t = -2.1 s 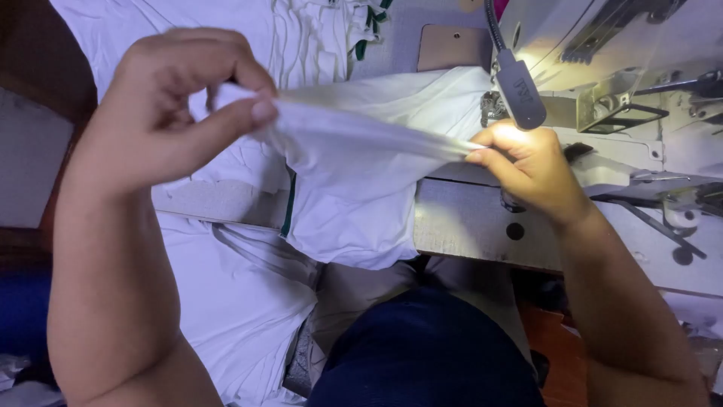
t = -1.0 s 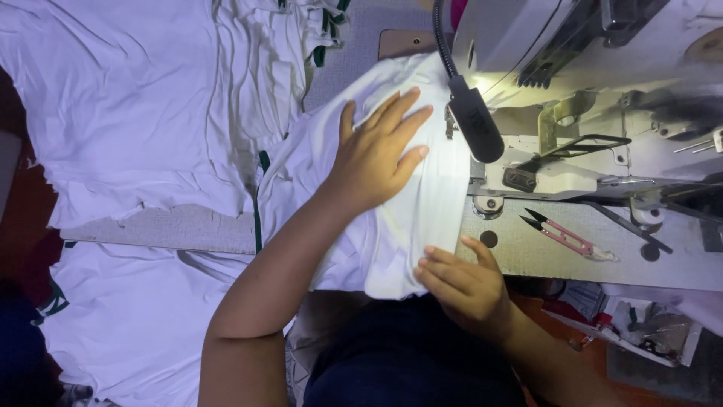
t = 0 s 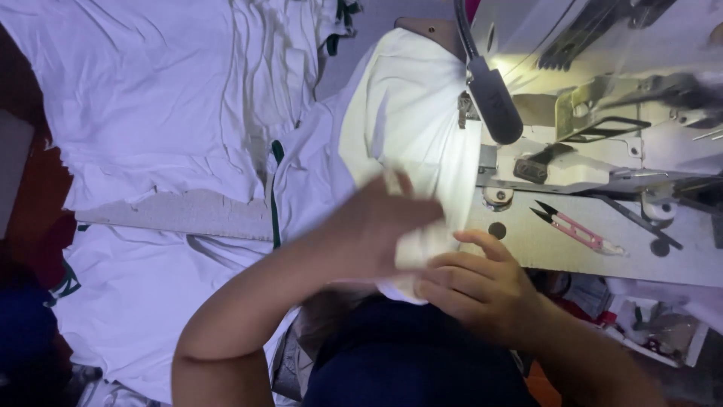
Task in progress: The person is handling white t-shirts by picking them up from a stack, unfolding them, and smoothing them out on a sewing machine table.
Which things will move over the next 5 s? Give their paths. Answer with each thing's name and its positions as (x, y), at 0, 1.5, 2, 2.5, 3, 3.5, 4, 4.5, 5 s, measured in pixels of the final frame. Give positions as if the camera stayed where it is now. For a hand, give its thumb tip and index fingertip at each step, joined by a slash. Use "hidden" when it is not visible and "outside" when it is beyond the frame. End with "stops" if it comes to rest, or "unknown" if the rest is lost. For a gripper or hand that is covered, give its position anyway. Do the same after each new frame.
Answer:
white t-shirt with green trim: (367, 170) (367, 161) (368, 157) (372, 159) (361, 181) (357, 202) (354, 199) (354, 207) (197, 334)
pink thread snips: (573, 228) (573, 228) (573, 228) (573, 228) (574, 230) (567, 192) (542, 221) (566, 231) (566, 231)
left hand: (439, 276)/(443, 229) (443, 114)/(462, 83) (448, 108)/(468, 80) (445, 107)/(458, 84) (394, 53)/(405, 45) (378, 159)/(373, 167) (284, 96)/(289, 90) (256, 126)/(258, 92) outside
right hand: (425, 291)/(423, 292) (484, 194)/(456, 187) unknown

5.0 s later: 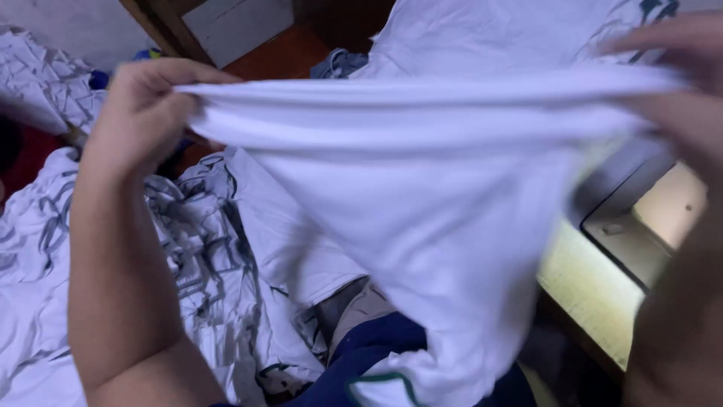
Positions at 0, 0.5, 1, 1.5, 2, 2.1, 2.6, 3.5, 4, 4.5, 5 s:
white t-shirt with green trim: (435, 203) (275, 173) (330, 180) stops
white t-shirt with green trim: (486, 34) (486, 34) (493, 25) (501, 109) (538, 223) (561, 237) (561, 229) (542, 224) (554, 234) (604, 247) (612, 250)
left hand: (173, 112)/(218, 71) (178, 264)/(189, 247) (421, 174)/(433, 174) (394, 146)/(372, 133) (679, 319)/outside (720, 273)/outside (716, 234)/outside (653, 265)/(643, 268) (657, 208)/(658, 220) outside outside

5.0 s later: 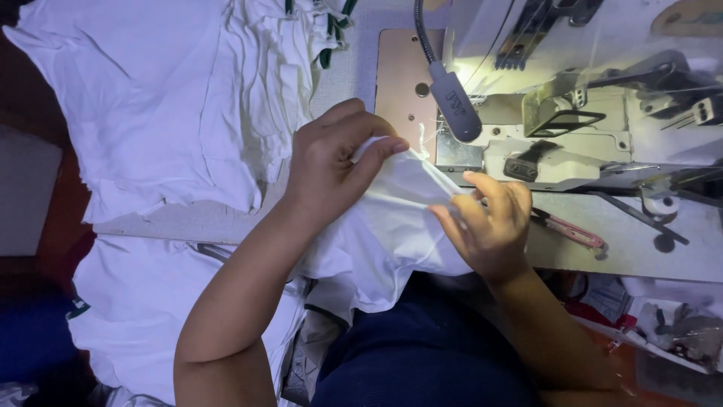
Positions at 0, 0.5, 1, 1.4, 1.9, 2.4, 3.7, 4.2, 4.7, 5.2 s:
white t-shirt with green trim: (378, 226) (382, 223) (382, 238) (386, 243) (398, 251) (393, 260) (395, 212) (399, 209) (397, 207) (393, 198)
left hand: (405, 136)/(395, 143) (385, 114)/(379, 124) (387, 153)/(384, 162) (378, 163)/(379, 171) (343, 200)/(369, 214) (369, 217)/(370, 211) (439, 84)/(436, 89) (445, 67)/(449, 81) (440, 76)/(458, 52) (421, 50)/(437, 35)
right hand: (439, 203)/(455, 199) (473, 211)/(485, 214) (467, 219)/(480, 227) (479, 231)/(483, 229) (533, 210)/(507, 215) (480, 216)/(489, 206) (448, 239)/(441, 222) (450, 226)/(447, 209) (449, 233)/(444, 216) (456, 197)/(447, 183)

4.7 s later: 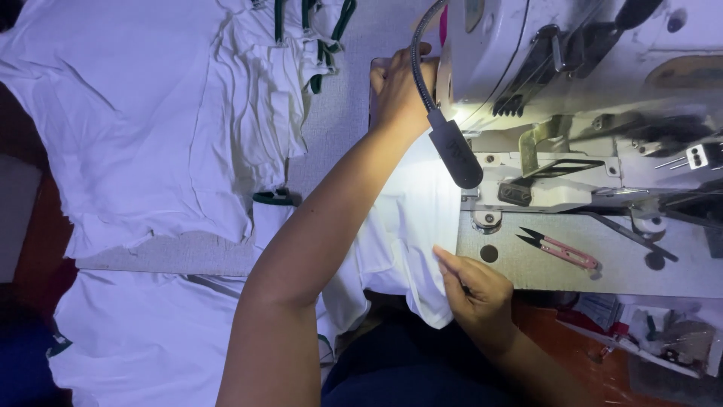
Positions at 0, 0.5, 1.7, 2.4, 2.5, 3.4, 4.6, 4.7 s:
white t-shirt with green trim: (390, 237) (385, 228) (286, 251) (266, 292) (309, 271) (368, 228) (360, 207) (356, 210)
left hand: (428, 105)/(444, 81) (408, 81)/(423, 67) (113, 239)/(139, 236) (111, 362)/(143, 334) outside/(218, 406) (323, 177)/(318, 162) (317, 207)/(332, 202) (313, 208)/(331, 203)
right hand: (444, 266)/(438, 249) (449, 228)/(440, 214) (454, 185)/(429, 164) (394, 226)/(398, 228) (390, 267)/(392, 266) (440, 337)/(420, 322) (442, 200)/(434, 196) (439, 199)/(433, 202)

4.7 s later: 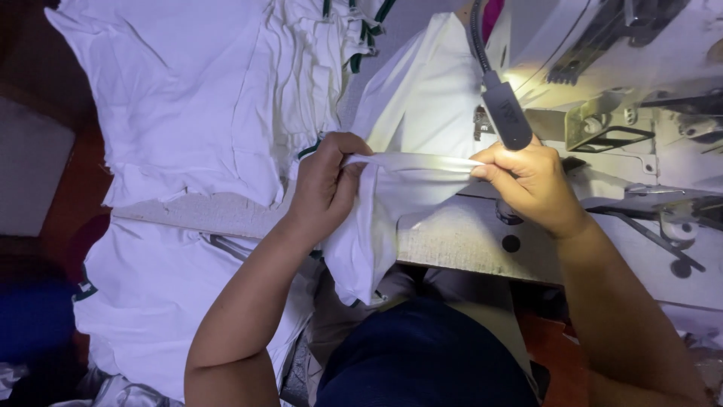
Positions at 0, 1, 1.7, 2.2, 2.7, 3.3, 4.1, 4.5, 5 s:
white t-shirt with green trim: (390, 170) (403, 189) (401, 153) (374, 189) (362, 184) (411, 214) (407, 194) (399, 186) (384, 189)
left hand: (351, 161)/(369, 158) (374, 160)/(385, 161) (434, 209)/(418, 207) (278, 188)/(269, 178) (216, 114)/(212, 115) (414, 186)/(404, 106) (463, 135)/(476, 101) (433, 98)/(451, 83) (337, 156)/(345, 142)
right hand: (472, 167)/(465, 171) (453, 293)/(440, 282) (485, 202)/(463, 199) (484, 165)/(462, 161) (467, 159)/(463, 162) (455, 297)/(440, 292) (461, 262)/(448, 247) (473, 223)/(453, 211) (488, 181)/(474, 176)

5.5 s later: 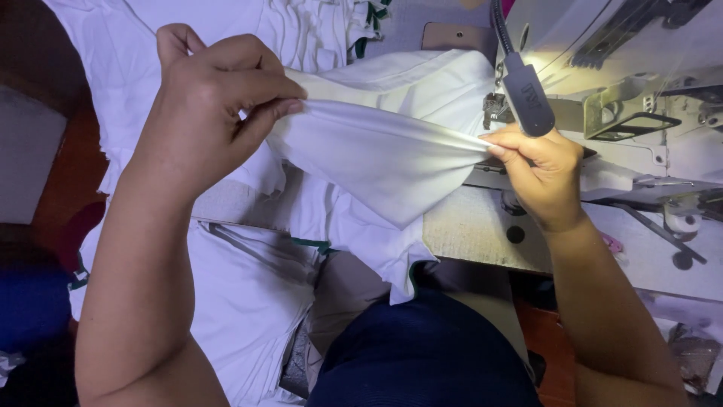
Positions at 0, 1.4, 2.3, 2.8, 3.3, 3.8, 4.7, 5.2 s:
white t-shirt with green trim: (373, 170) (398, 195) (406, 150) (408, 175) (409, 187) (411, 162) (404, 173) (409, 170)
left hand: (301, 99)/(304, 101) (459, 174)/(481, 134) (426, 250)/(431, 209) (453, 304)/(454, 269) (468, 178)/(467, 129) (465, 105)/(465, 57) (475, 98)/(493, 78) (476, 94)/(497, 67)
right hand: (493, 141)/(486, 140) (447, 316)/(439, 310) (473, 204)/(460, 204) (444, 288)/(441, 276) (452, 285)/(447, 288) (475, 231)/(459, 225) outside unknown

